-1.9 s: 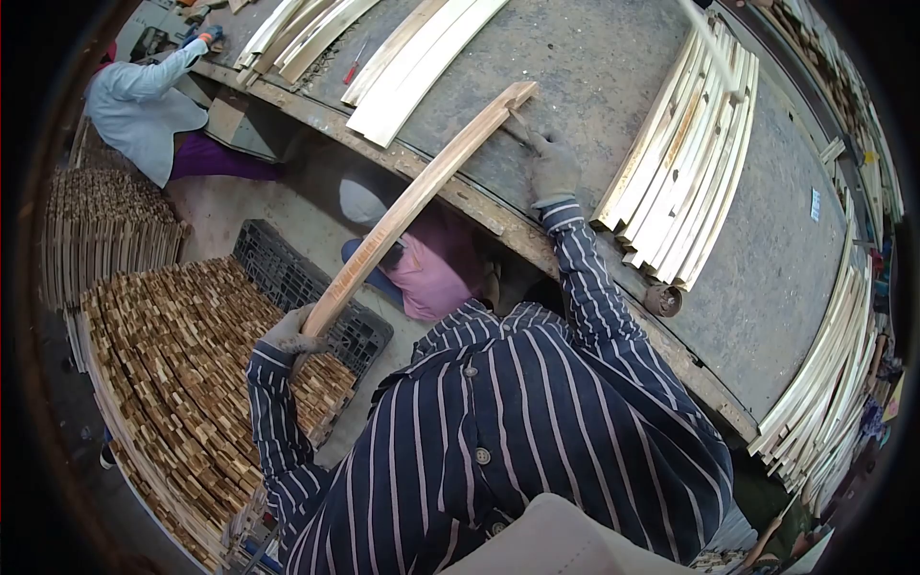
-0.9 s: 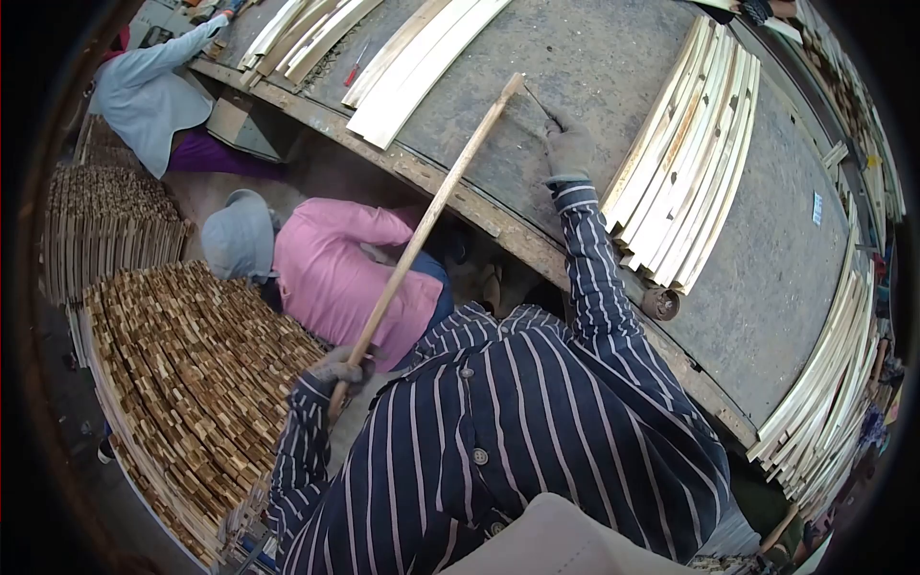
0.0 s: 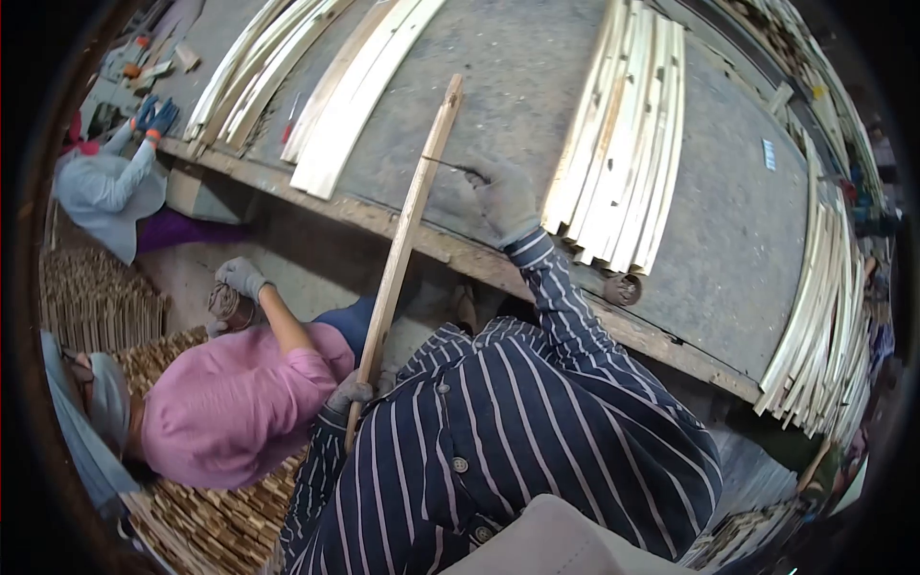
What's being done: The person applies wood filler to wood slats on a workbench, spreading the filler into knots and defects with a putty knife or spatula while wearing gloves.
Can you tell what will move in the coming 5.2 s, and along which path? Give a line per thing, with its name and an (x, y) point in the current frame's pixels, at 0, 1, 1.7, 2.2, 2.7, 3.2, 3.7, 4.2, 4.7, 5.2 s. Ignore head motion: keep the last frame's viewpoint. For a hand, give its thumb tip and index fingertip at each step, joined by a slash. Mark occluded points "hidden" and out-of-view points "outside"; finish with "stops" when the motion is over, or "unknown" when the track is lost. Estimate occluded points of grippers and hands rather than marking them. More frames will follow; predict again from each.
tan curved wood slat: (404, 237) (728, 196) (685, 175) (677, 158) stops
pale curved wood slat with knots: (371, 83) (371, 83) (371, 83) (371, 77) (420, 43) (448, 171) (454, 174) (452, 188) (433, 243) (432, 244)
narrow metal putty knife: (460, 168) (724, 171) (678, 157) (688, 162) (706, 194) (684, 262) (666, 274) (645, 288) (483, 229) (482, 219)
left hand: (375, 362)/(397, 345) (691, 219)/(666, 170) (530, 164)/(521, 142) (391, 156)/(371, 134) (391, 149)/(365, 133) (434, 319)/(457, 278) (446, 336)/(438, 310) (423, 349)/(400, 319) (399, 407)/(368, 370) (397, 410)/(362, 370)
right hand: (471, 175)/(466, 163) (719, 175)/(720, 182) (675, 159)/(680, 164) (681, 163)/(684, 165) (706, 198)/(701, 193) (695, 267)/(694, 262) (646, 283)/(646, 281) (657, 288)/(657, 288) (494, 234)/(485, 220) (506, 224)/(491, 217)

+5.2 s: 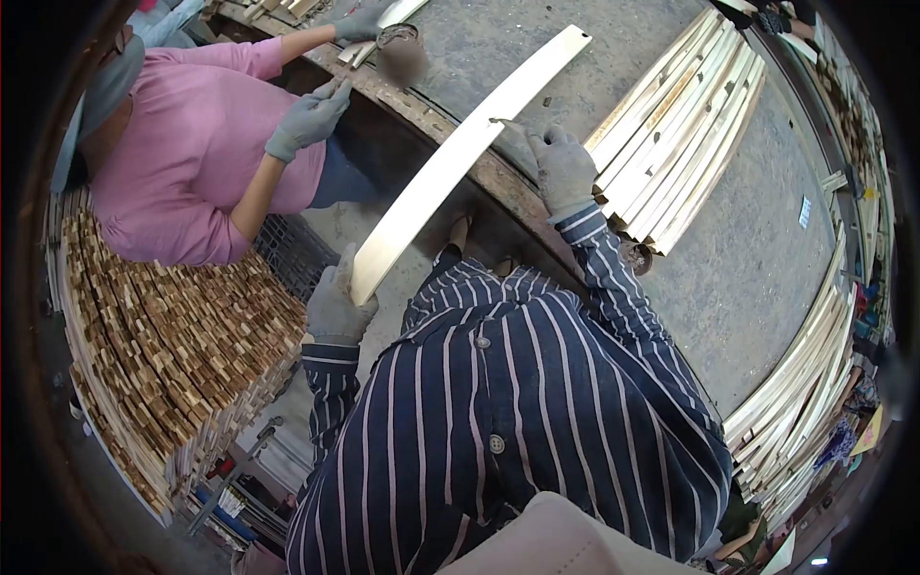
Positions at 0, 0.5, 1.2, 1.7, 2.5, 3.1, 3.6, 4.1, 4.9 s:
pale curved wood slat with knots: (460, 149) (459, 152) (465, 155) (475, 149) (510, 140) (478, 144) (471, 140) stops
narrow metal putty knife: (520, 132) (512, 131) (522, 132) (517, 161) (643, 270) (528, 136) (515, 130) stops
left hand: (369, 297)/(349, 242) (372, 297)/(349, 244) (377, 301)/(358, 254) (390, 289)/(375, 246) (421, 253)/(412, 219) (393, 266)/(379, 205) stops
right hand: (543, 146)/(530, 134) (532, 147)/(525, 137) (537, 144)/(530, 136) (531, 166)/(525, 160) (654, 273)/(655, 270) (543, 153)/(535, 138) (541, 150)/(528, 138) (536, 154)/(524, 144) (532, 152)/(518, 138)

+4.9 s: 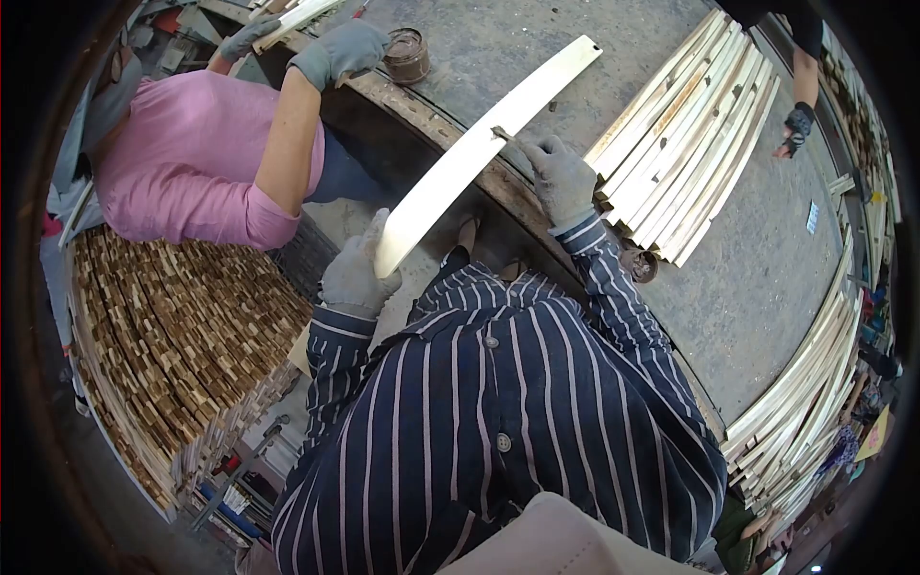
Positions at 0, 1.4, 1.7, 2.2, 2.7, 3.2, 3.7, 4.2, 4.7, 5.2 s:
pale curved wood slat with knots: (473, 149) (446, 165) (392, 204) (384, 211) (442, 188) (679, 198) (712, 348) (715, 356) (780, 338) (762, 273)
narrow metal putty knife: (515, 142) (524, 145) (541, 127) (538, 135) (573, 125) (822, 320) (765, 451) (717, 487) (689, 447) (693, 342)
left hand: (393, 273)/(381, 209) (346, 294)/(338, 249) (304, 324)/(301, 289) (337, 344)/(335, 331) (405, 312)/(416, 279) (481, 230)/(517, 197) (574, 198)/(614, 198) (682, 124)/(719, 145) (740, 332)/(772, 300) (628, 332)/(646, 304)
right hand: (537, 160)/(523, 145) (538, 157)/(534, 146) (550, 139)/(551, 131) (543, 145)/(541, 144) (582, 147)/(572, 150) (819, 317)/(803, 294) (768, 460)/(761, 440) (704, 485)/(699, 467) (684, 429)/(692, 415) (677, 332)/(675, 322)

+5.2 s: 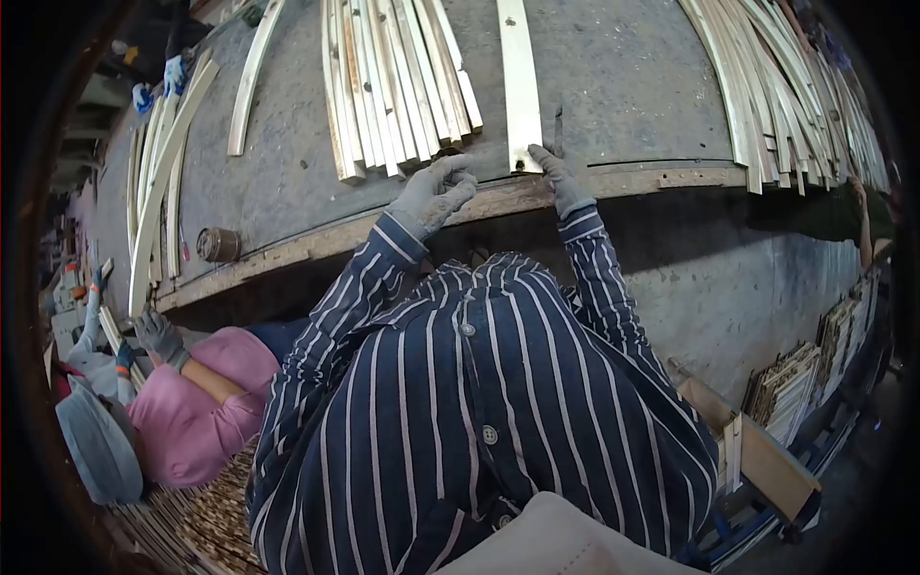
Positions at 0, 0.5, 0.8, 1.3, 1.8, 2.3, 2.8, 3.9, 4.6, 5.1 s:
pale curved wood slat with knots: (515, 36) (516, 31) (512, 33) (500, 30) (456, 15) (540, 9) (554, 27) (569, 32) (576, 17) (610, 23)
narrow metal putty knife: (558, 134) (553, 120) (545, 127) (542, 113) (454, 166) (601, 124) (644, 126) (614, 128) (623, 125) (667, 144)
small round can of wood filler: (450, 155) (450, 155) (450, 155) (452, 160) (454, 166) (608, 117) (619, 114) stops
left hand: (472, 189)/(470, 162) (489, 207)/(486, 194) (515, 160)/(520, 160) (499, 89)/(519, 98) (422, 45)/(455, 59) (509, 61)/(535, 79) (531, 89)/(553, 107) (564, 100)/(584, 118) (561, 74)/(594, 86) (615, 78)/(633, 89)
right hand: (530, 145)/(532, 144) (530, 135)/(535, 134) (525, 141)/(530, 149) (521, 128)/(517, 133) (449, 182)/(468, 149) (591, 129)/(613, 113) (665, 131)/(657, 129) (626, 129)/(625, 133) (645, 149)/(642, 128) (672, 184)/(674, 152)

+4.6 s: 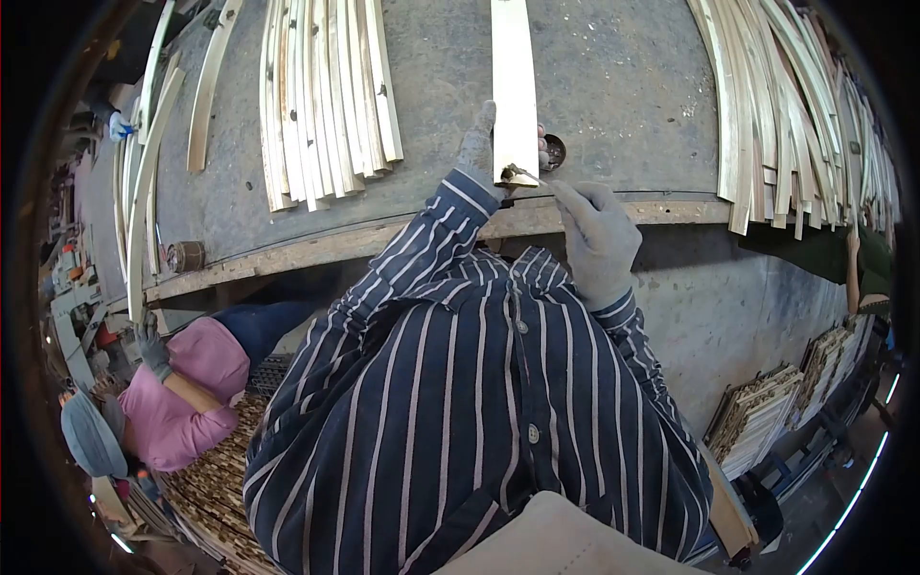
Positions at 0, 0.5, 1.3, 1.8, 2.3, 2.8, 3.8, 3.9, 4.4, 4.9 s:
pale curved wood slat with knots: (510, 26) (560, 29) (547, 38) (507, 27) (509, 30) (503, 20) (503, 16) (504, 16) (514, 22) (509, 22)
narrow metal putty knife: (535, 178) (599, 199) (577, 210) (564, 157) (547, 166) (524, 174) (517, 170) (522, 176) (529, 182) (520, 180)
left hand: (483, 100)/(529, 111) (557, 101)/(585, 111) (533, 112)/(564, 123) (488, 97)/(521, 113) (496, 103)/(524, 119) (477, 81)/(517, 94) (479, 78)/(529, 90) (482, 79)/(529, 89) (493, 89)/(536, 102) (484, 94)/(532, 107)
right hand: (561, 209)/(559, 184) (598, 249)/(606, 210) (581, 264)/(586, 225) (573, 164)/(576, 162) (563, 178)/(566, 173) (547, 210)/(544, 178) (537, 218)/(533, 184) (540, 223)/(536, 190) (550, 226)/(544, 195) (546, 218)/(536, 186)

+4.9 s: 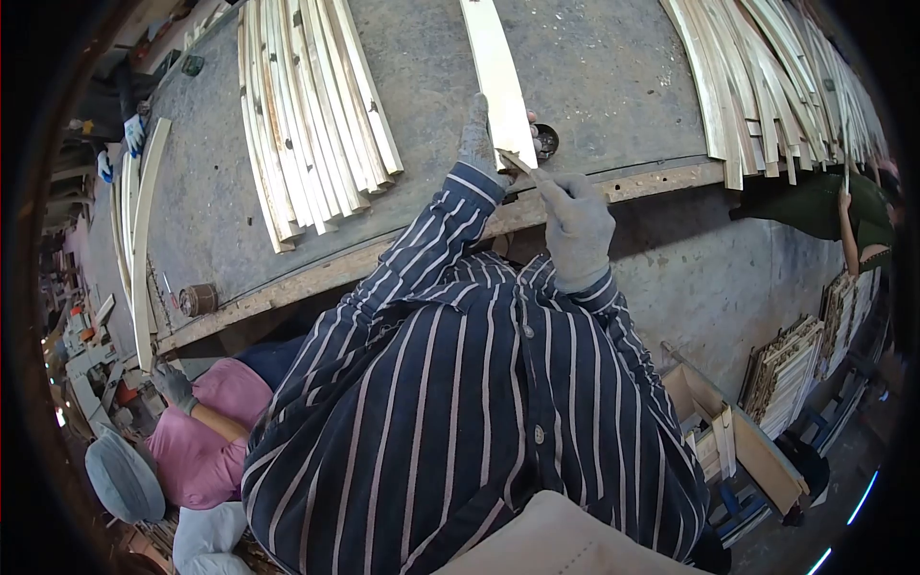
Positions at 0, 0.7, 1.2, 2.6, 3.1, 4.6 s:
pale curved wood slat with knots: (483, 23) (483, 25) outside (485, 24) stops
narrow metal putty knife: (522, 167) (517, 186) (626, 138) (542, 150) (525, 181) (545, 194)
left hand: (472, 94)/(518, 100) (474, 91)/(521, 98) (572, 49)/(607, 68) (477, 94)/(522, 102) stops
right hand: (552, 200)/(537, 170) (549, 219)/(537, 189) (615, 180)/(627, 156) (577, 177)/(561, 152) (561, 206)/(543, 183) (566, 212)/(552, 191)

